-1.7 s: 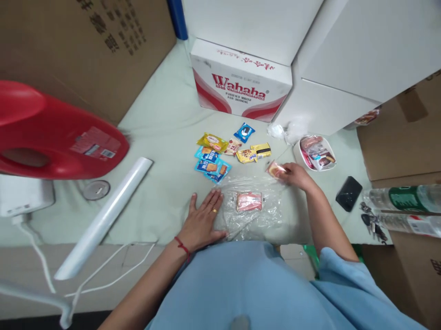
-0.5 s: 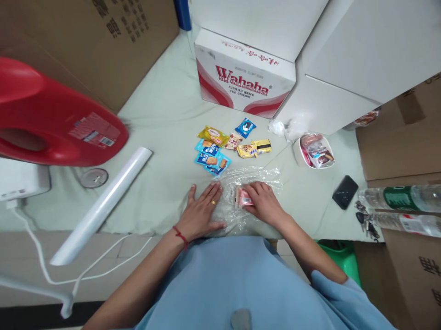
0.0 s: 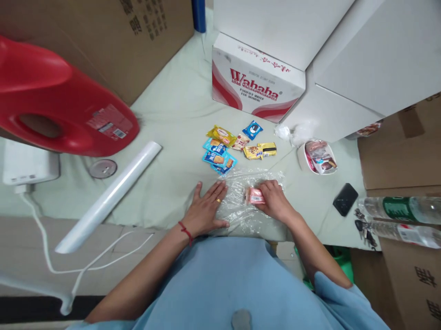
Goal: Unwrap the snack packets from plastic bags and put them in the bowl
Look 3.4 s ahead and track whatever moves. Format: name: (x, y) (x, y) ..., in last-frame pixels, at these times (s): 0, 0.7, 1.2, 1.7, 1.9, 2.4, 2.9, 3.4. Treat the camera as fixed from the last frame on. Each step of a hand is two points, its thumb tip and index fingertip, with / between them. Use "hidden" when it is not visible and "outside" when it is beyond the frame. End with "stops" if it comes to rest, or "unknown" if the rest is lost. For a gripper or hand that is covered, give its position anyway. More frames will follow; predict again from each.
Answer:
pink snack packet: (256, 196) (254, 194) (254, 194) (254, 194) (254, 194) (249, 195) (245, 194) (252, 193)
clear plastic wrap: (252, 200) (252, 200) (261, 189) (252, 188) (250, 188) (246, 192) (249, 195) (265, 195)
left hand: (228, 221)/(229, 188) (206, 216)/(225, 199) (216, 201)/(218, 203) (195, 189)/(191, 184) (225, 204)/(237, 195) (239, 203)/(246, 201) (225, 180)/(218, 175) (249, 196)/(253, 197)
right hand: (256, 203)/(256, 192) (266, 228)/(262, 211) (280, 216)/(277, 219) (275, 176)/(272, 176) (258, 176)/(254, 168) (252, 198)/(246, 195) (250, 207)/(238, 198) (252, 212)/(240, 205)

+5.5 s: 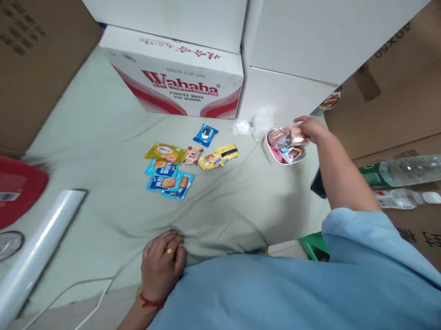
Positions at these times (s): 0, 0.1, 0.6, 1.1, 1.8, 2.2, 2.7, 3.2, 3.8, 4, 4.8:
clear plastic wrap: (241, 127) (241, 127) (241, 127) (228, 162) (221, 204) (218, 210) (216, 212) (209, 209) (220, 211) (223, 209) (214, 199)
left hand: (180, 243)/(184, 240) (179, 243)/(183, 239) (180, 244)/(185, 241) (167, 244)/(173, 239) (214, 217)/(209, 209) (213, 217)/(201, 204) (203, 216)/(198, 214) (208, 222)/(202, 218) (185, 213)/(185, 218) (183, 213)/(183, 218) (181, 213)/(182, 218)

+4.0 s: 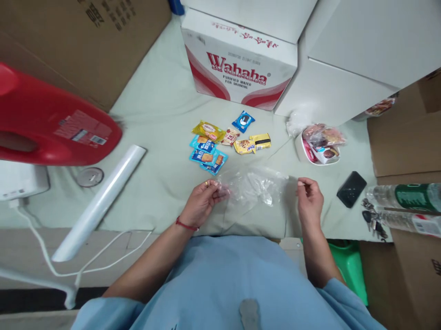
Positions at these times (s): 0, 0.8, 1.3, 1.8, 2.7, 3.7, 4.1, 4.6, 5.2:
clear plastic wrap: (254, 189) (245, 179) (242, 191) (242, 187) (248, 189) (243, 198) stops
golden yellow snack packet: (208, 131) (208, 131) (208, 131) (208, 131) (208, 131) (246, 162) (248, 200) (249, 190) (247, 192)
left hand: (222, 182)/(217, 188) (219, 183)/(215, 188) (225, 196)/(213, 174) (207, 169)/(207, 156) (220, 198)/(223, 181) (213, 209)/(219, 197) (215, 211)/(220, 194) (214, 214)/(217, 195) (207, 221)/(214, 214)
right hand: (296, 184)/(296, 182) (254, 182)/(252, 178) (250, 189)/(253, 189) (260, 168)/(263, 168) (259, 227)/(252, 212) (247, 145)/(244, 146) (249, 196)/(249, 183) (249, 199)/(245, 186) (270, 225)/(264, 220)

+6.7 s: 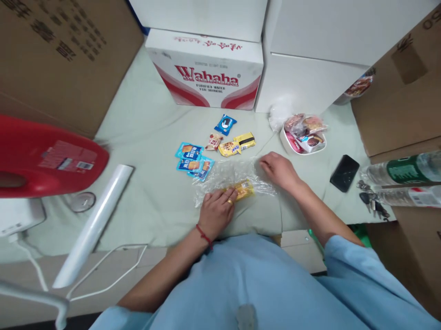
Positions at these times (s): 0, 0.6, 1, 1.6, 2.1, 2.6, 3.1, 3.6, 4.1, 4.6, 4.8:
clear plastic wrap: (236, 181) (230, 190) (232, 194) (237, 191) (244, 191) (219, 190) (244, 175) (295, 136) (295, 139) (299, 141) (302, 137)
golden yellow snack packet: (242, 191) (234, 195) (238, 194) (236, 191) (233, 192) (219, 192) (244, 177) (294, 137) (295, 140) (299, 143) (302, 139)
left hand: (232, 202)/(239, 192) (232, 206)/(239, 201) (194, 192)/(198, 184) (224, 200)/(226, 196) (236, 207)/(243, 195) (225, 214)/(231, 204) (204, 214)/(208, 210) stops
right hand: (261, 165)/(259, 165) (239, 196)/(226, 196) (240, 202)/(227, 202) (244, 204)/(231, 200) (259, 186)/(262, 180) (223, 189)/(226, 190) (253, 179)/(247, 172) (298, 127)/(292, 126) (298, 126)/(294, 126) (296, 131)/(291, 131) (305, 114)/(306, 116)

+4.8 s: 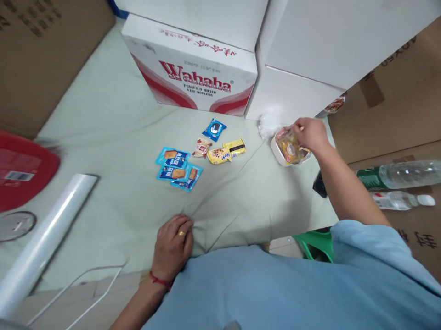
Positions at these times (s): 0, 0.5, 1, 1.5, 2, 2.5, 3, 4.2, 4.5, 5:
clear plastic wrap: hidden hidden hidden (277, 114) (287, 107) (230, 182) (210, 212) (224, 206) (224, 201) (217, 211)
left hand: (188, 228)/(194, 224) (188, 229)/(194, 224) (178, 231)/(180, 226) (180, 230)/(186, 221) (183, 231)/(189, 223) (188, 239)/(192, 231) (210, 229)/(210, 231) (202, 214)/(205, 210) (227, 214)/(225, 211) (219, 219)/(217, 215)
right hand: (293, 126)/(293, 128) (287, 132)/(287, 130) (292, 121)/(289, 125) (282, 106)/(282, 109) (291, 105)/(287, 104) (239, 193)/(243, 184) (222, 229)/(224, 212) unknown

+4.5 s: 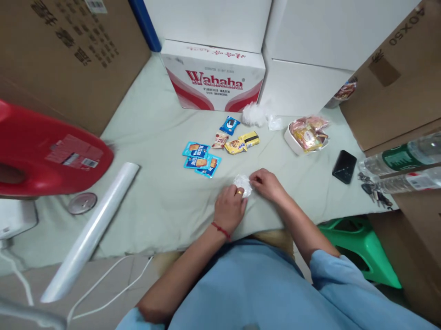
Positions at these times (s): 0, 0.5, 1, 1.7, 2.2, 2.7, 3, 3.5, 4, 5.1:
clear plastic wrap: (243, 185) (237, 186) (232, 196) (230, 190) (223, 199) (228, 208) (227, 197) (227, 201) (232, 191) (224, 189)
left hand: (246, 198)/(244, 196) (240, 195)/(237, 195) (232, 198)/(232, 202) (223, 202)/(222, 205) (220, 198)/(217, 198) (214, 197)/(216, 203) (218, 192)/(220, 204) (205, 193)/(196, 191) (244, 216)/(244, 209) (199, 195)/(198, 200)
right hand: (252, 182)/(251, 182) (241, 198)/(237, 199) (237, 204)/(236, 200) (243, 187)/(245, 189) (237, 200)/(236, 202) (237, 197)/(241, 198) (249, 189)/(245, 194) (240, 194)/(246, 197) (241, 188)/(247, 195) (251, 187)/(256, 191)

